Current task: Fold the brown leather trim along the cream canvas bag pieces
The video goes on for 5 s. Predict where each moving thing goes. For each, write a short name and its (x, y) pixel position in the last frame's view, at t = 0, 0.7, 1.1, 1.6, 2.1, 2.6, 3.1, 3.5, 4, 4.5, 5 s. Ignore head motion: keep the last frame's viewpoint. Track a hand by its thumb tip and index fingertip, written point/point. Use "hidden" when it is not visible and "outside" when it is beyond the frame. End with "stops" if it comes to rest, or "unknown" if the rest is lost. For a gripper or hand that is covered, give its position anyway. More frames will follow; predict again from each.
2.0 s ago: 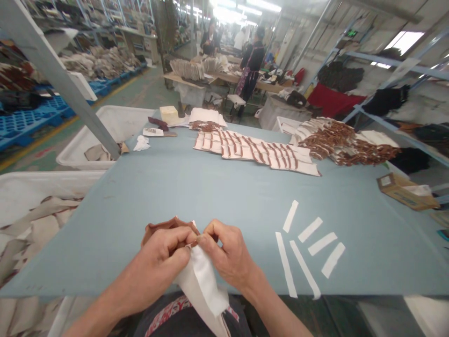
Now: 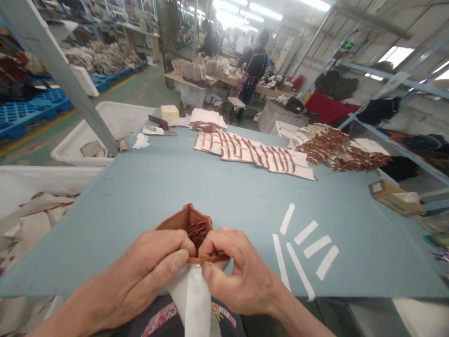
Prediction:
cream canvas bag with brown leather trim: (191, 271) (197, 273) (198, 273) (192, 285) (192, 281) (209, 285) (209, 290) (196, 300) (189, 316) outside outside
left hand: (185, 255)/(183, 274) (205, 245)/(179, 272) (215, 256)/(179, 274) (187, 307)/(173, 330) unknown
right hand: (213, 270)/(214, 275) (207, 261)/(211, 268) (210, 265)/(217, 275) (207, 297)/(216, 299) (226, 261)/(239, 267) (229, 256)/(239, 262) (225, 258)/(228, 254) (209, 278)/(222, 267) (213, 280)/(223, 280) (216, 306)/(226, 309) (231, 291)/(225, 307)

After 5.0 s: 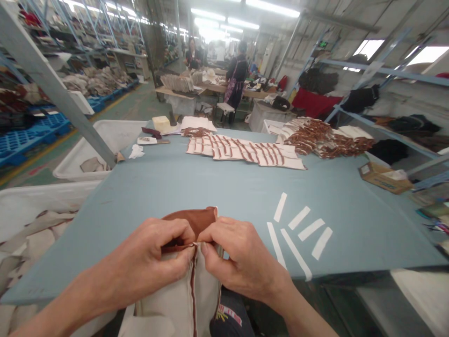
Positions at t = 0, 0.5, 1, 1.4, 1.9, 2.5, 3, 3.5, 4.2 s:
cream canvas bag with brown leather trim: (179, 283) (186, 295) (195, 294) (195, 284) (191, 280) (184, 272) (186, 263) (180, 257) (181, 256)
left hand: (184, 248)/(179, 263) (201, 251)/(180, 276) (191, 251)/(195, 267) (181, 260)/(200, 263) (180, 251)/(193, 258) (176, 248)/(176, 262) (189, 237)/(176, 249) (182, 230)/(178, 244) (182, 225)/(184, 239)
right hand: (206, 245)/(201, 257) (200, 262)/(211, 260) (208, 260)/(215, 266) (206, 261)/(209, 260) (204, 257)/(206, 256) (202, 251)/(200, 258) (196, 247)/(203, 246) (193, 223)/(205, 241) (190, 230)/(193, 240)

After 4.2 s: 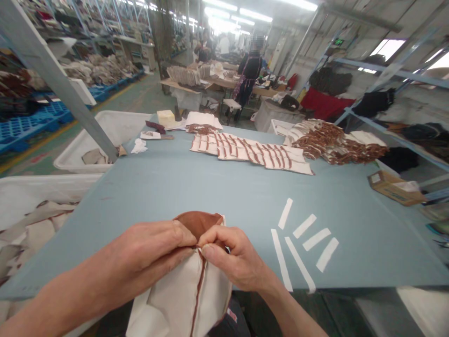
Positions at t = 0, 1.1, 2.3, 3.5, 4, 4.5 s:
cream canvas bag with brown leather trim: (187, 283) (185, 296) (181, 319) (176, 335) outside (191, 320)
left hand: (188, 245)/(190, 260) (182, 253)/(178, 279) (178, 278)/(178, 293) (174, 288)/(175, 302) (195, 300)/(166, 323) unknown
right hand: (196, 250)/(199, 259) (195, 264)/(197, 276) (191, 283)/(193, 293) (199, 292)/(195, 300) (191, 307)/(203, 308) (214, 308)/(228, 299)

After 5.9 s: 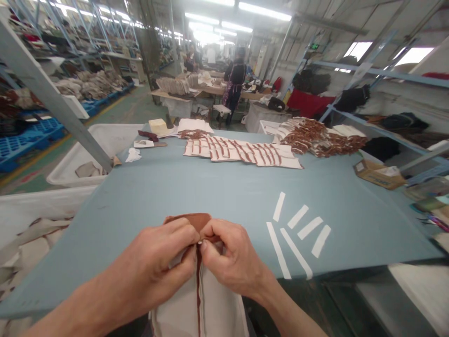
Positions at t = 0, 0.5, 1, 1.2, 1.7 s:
cream canvas bag with brown leather trim: (196, 285) (198, 294) (197, 308) (192, 313) (195, 311)
right hand: (204, 245)/(209, 252) (200, 262)/(201, 260) (199, 280)/(206, 279) (201, 281)/(206, 288) (203, 278)/(205, 290)

